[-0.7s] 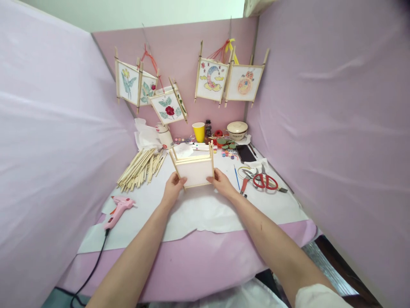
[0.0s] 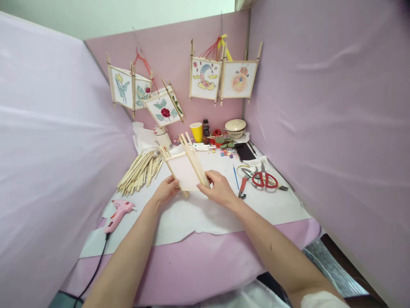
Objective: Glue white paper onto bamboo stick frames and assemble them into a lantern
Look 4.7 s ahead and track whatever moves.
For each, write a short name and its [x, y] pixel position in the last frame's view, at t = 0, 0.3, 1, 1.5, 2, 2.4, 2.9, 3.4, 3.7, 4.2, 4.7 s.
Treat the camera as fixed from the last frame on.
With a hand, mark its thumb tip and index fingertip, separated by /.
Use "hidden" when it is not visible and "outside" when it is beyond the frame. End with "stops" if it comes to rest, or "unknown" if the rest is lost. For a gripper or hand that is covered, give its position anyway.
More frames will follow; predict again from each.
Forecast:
bamboo and white paper lantern frame: [186, 169] [188, 170] [207, 166] [203, 167] [183, 174] [185, 185] [186, 185] [190, 185] stops
left hand: [180, 181]/[182, 177] [184, 182]/[189, 180] [194, 188]/[189, 182] [190, 189]/[187, 185] [180, 193]/[178, 190] unknown
right hand: [200, 185]/[202, 183] [198, 188]/[201, 187] [211, 180]/[208, 176] [211, 176]/[208, 172] [195, 165]/[193, 164] [195, 176]/[194, 176] [195, 180]/[188, 171] [209, 183]/[216, 169] [195, 191]/[200, 175] [195, 192]/[201, 175] [197, 192]/[203, 178]

